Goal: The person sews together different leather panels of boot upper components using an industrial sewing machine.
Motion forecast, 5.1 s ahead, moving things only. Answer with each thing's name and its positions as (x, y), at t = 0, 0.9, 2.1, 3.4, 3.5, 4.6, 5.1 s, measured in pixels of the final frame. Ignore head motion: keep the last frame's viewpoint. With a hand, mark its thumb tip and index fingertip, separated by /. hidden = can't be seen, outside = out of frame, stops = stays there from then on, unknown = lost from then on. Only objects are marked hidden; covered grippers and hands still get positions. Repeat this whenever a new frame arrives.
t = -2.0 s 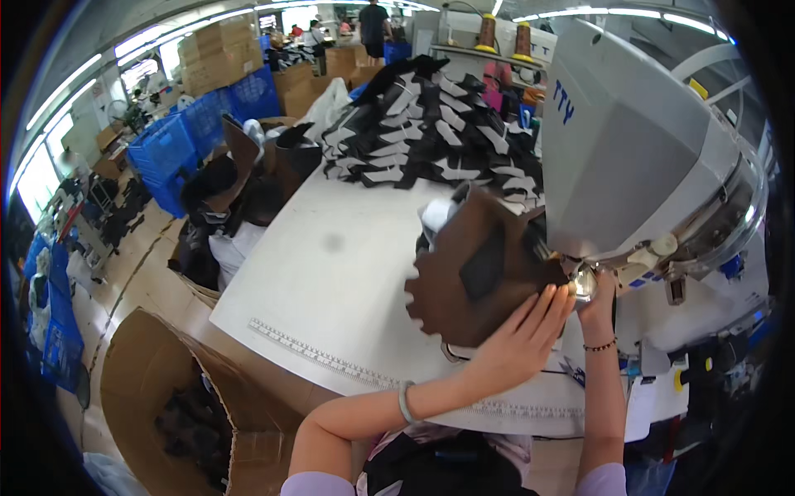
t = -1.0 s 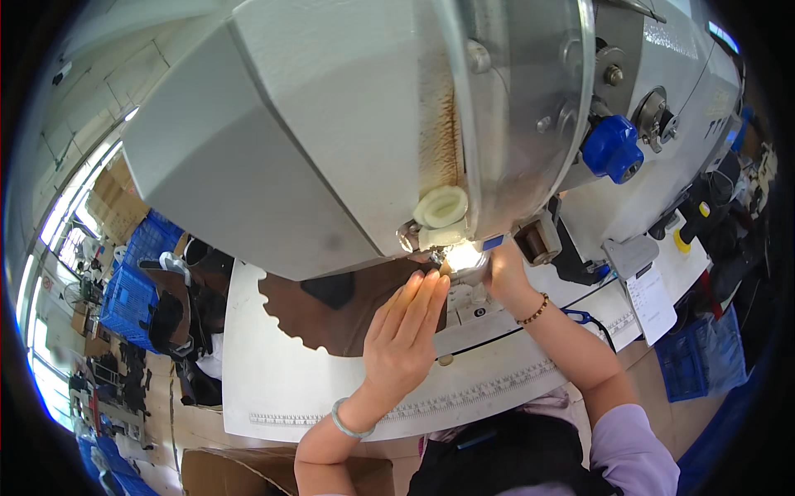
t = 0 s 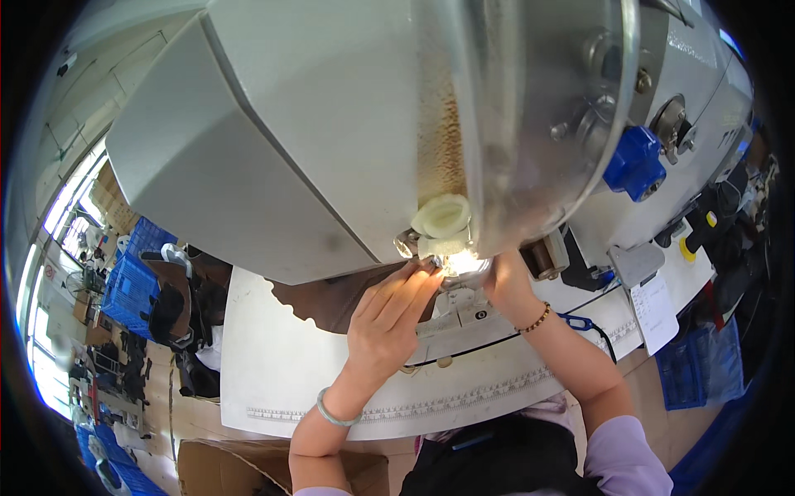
brown and black leather boot upper: (329, 298) (301, 290) (232, 341) (259, 436) (259, 437) (213, 489) outside
left hand: (411, 300)/(432, 275) (371, 285)/(367, 248) (359, 414)/(337, 395) (184, 416)/(206, 413) (181, 417)/(203, 412) (172, 422)/(177, 411) outside
right hand: (488, 223)/(476, 225) (463, 214)/(458, 213) (227, 300)/(227, 296) (274, 367)/(268, 372) (270, 367)/(263, 371) (268, 479)/(240, 486) (329, 408)/(310, 412)

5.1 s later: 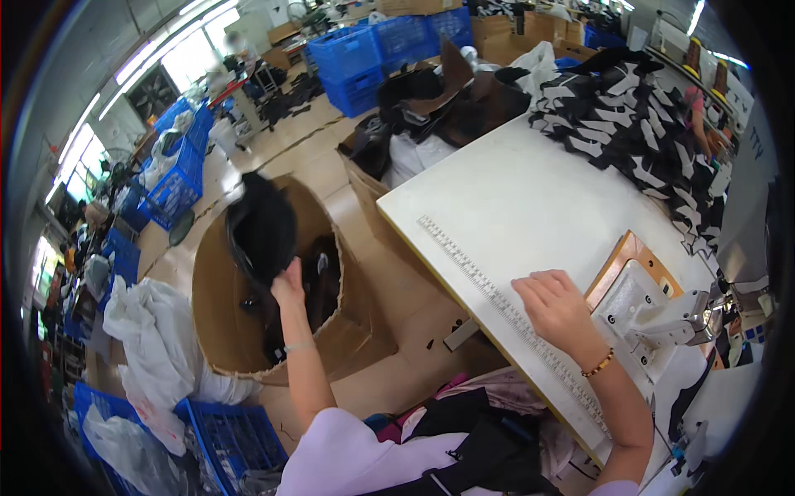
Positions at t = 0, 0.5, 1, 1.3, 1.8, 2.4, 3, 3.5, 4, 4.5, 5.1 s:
brown and black leather boot upper: (261, 232) (303, 278) (303, 278) (303, 278) hidden hidden hidden hidden hidden hidden hidden
brown and black leather boot upper: (425, 95) (425, 95) (466, 82) (485, 70) (589, 141) (667, 175) (644, 179) (655, 191) (660, 190) (662, 194) (653, 192)
left hand: (291, 261)/(292, 254) (408, 124)/(389, 116) (442, 92)/(445, 87) (453, 68)/(459, 58) (482, 81)/(498, 74) (523, 156)/(535, 77) (514, 152)/(498, 123) (529, 173)/(528, 137) (526, 173)/(521, 148) (520, 174)/(515, 140) (527, 164)/(521, 135)
right hand: (535, 297)/(525, 283) (532, 277)/(529, 265) (533, 281)/(530, 269) (533, 283)/(529, 270) (549, 261)/(551, 236) (530, 202)/(541, 187) (550, 215)/(567, 206) (551, 216)/(568, 212) (572, 211)/(562, 199) (570, 217)/(564, 209) (572, 215)/(567, 209)

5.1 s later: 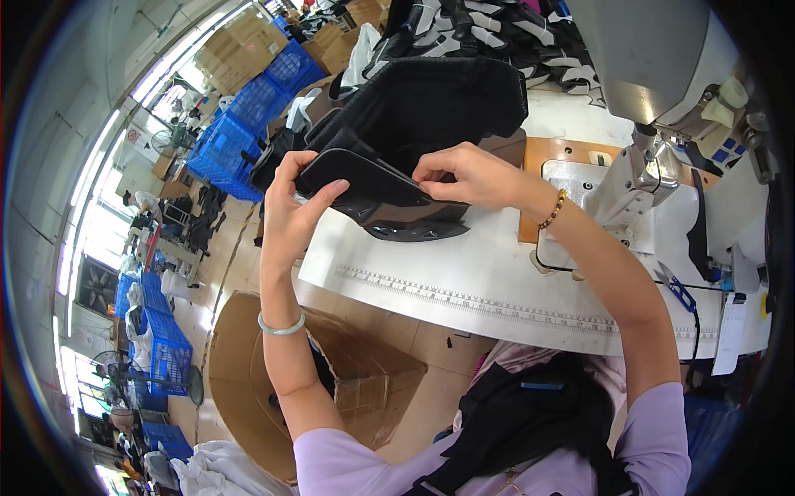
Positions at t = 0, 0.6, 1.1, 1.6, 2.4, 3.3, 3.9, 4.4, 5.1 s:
brown and black leather boot upper: (410, 144) (414, 146) (415, 143) (416, 139) (392, 145) (435, 268) (456, 327) (606, 258) (643, 251)
left hand: (345, 184)/(324, 163) (345, 191)/(327, 165) (340, 171)/(325, 153) (340, 184)/(323, 164) (270, 164)/(255, 150) (345, 266)/(315, 248) (358, 276)/(344, 255) (604, 141)/(587, 111) (600, 131)/(591, 104)
right hand: (428, 189)/(422, 185) (430, 192)/(428, 187) (428, 196)/(424, 185) (440, 209)/(437, 195) (429, 123)/(434, 122) (471, 345)/(476, 323) (440, 318)/(451, 304) (635, 237)/(615, 224) (658, 213)/(666, 224)

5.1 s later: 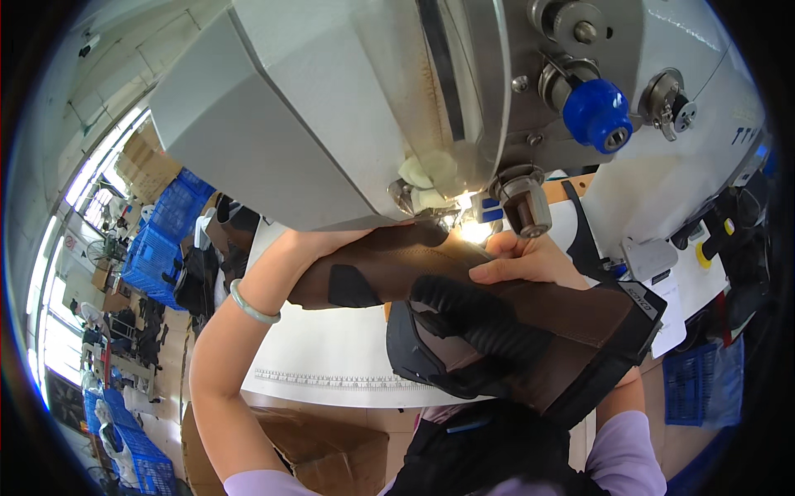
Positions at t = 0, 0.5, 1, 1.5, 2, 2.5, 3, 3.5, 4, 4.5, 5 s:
brown and black leather boot upper: (472, 310) (474, 308) (479, 310) (464, 308) (474, 309) (479, 324) (456, 306) (452, 311) (443, 313) (434, 311) (441, 327)
left hand: (401, 217)/(396, 190) (383, 214)/(380, 192) (383, 221)/(378, 199) (382, 223)/(378, 196) (386, 226)/(380, 196) (342, 244)/(349, 230) (492, 408)/(480, 329) (496, 396)/(511, 339) (455, 408)/(496, 356) (431, 385)/(450, 362) (458, 388)/(425, 380)
right hand: (473, 274)/(491, 278) (468, 274)/(497, 278) (469, 275)/(484, 280) (460, 277)/(471, 280) (472, 275)/(470, 270) (491, 262)/(488, 262) (458, 267)/(465, 285) (459, 262)/(458, 280) (460, 292)/(462, 290) (456, 281)/(451, 288) (464, 286)/(455, 288)

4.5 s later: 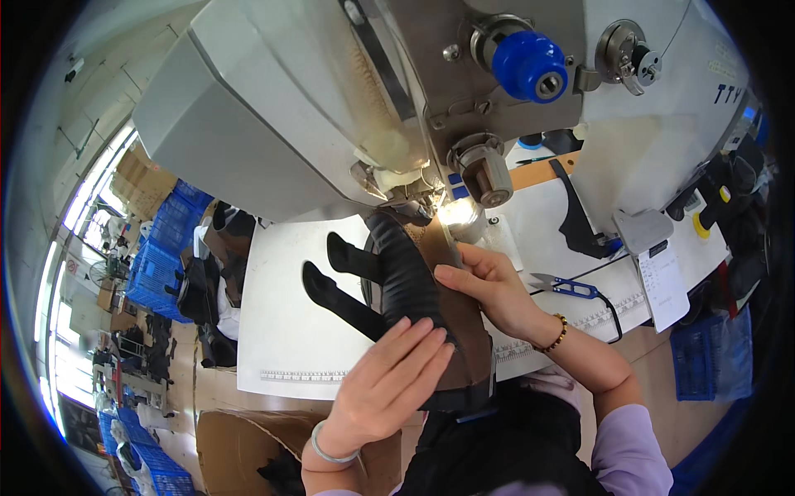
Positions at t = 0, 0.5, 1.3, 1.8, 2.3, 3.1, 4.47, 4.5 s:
brown and black leather boot upper: (422, 298) (432, 314) (425, 306) (421, 299) (418, 295) (409, 281) (402, 276) (402, 276)
left hand: (425, 374)/(442, 349) (456, 375)/(420, 368) (420, 360)/(391, 353) (406, 344)/(385, 339) (405, 335)/(382, 328) (394, 307)/(363, 298) (389, 276)/(353, 260) (390, 277)/(352, 259)

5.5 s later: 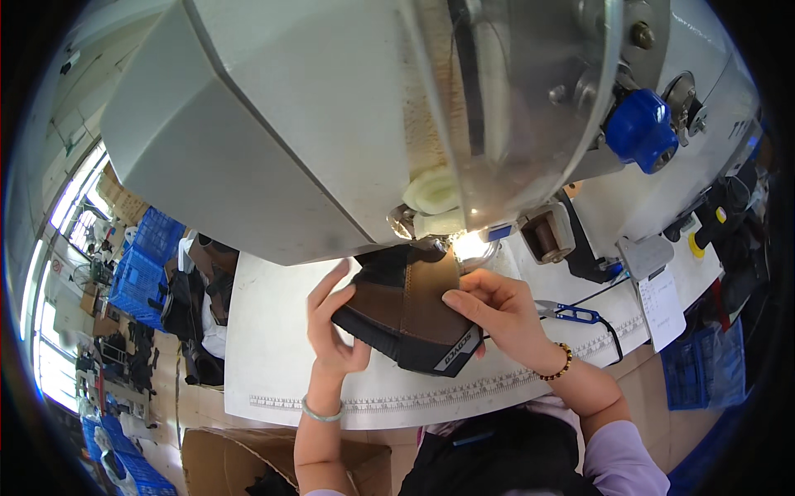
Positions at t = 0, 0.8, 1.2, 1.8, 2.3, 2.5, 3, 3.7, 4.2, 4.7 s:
brown and black leather boot upper: (407, 306) (414, 295) (393, 290) (415, 294) (415, 292) (418, 294) (425, 299) (418, 299) stops
left hand: (382, 316)/(355, 293) (437, 321)/(425, 289) (414, 320)/(407, 291) (448, 330)/(440, 297) (437, 338)/(454, 301) (424, 336)/(448, 291) (436, 321)/(444, 271) (439, 308)/(439, 262) (441, 313)/(447, 284) (440, 302)/(447, 278)
right hand: (452, 298)/(448, 297) (483, 270)/(483, 256) (482, 266)/(466, 253) (494, 272)/(488, 253) (489, 277)/(496, 277) (461, 290)/(462, 313) (466, 288)/(455, 305) (468, 285)/(461, 295) (471, 295)/(470, 307) (468, 285)/(465, 305)

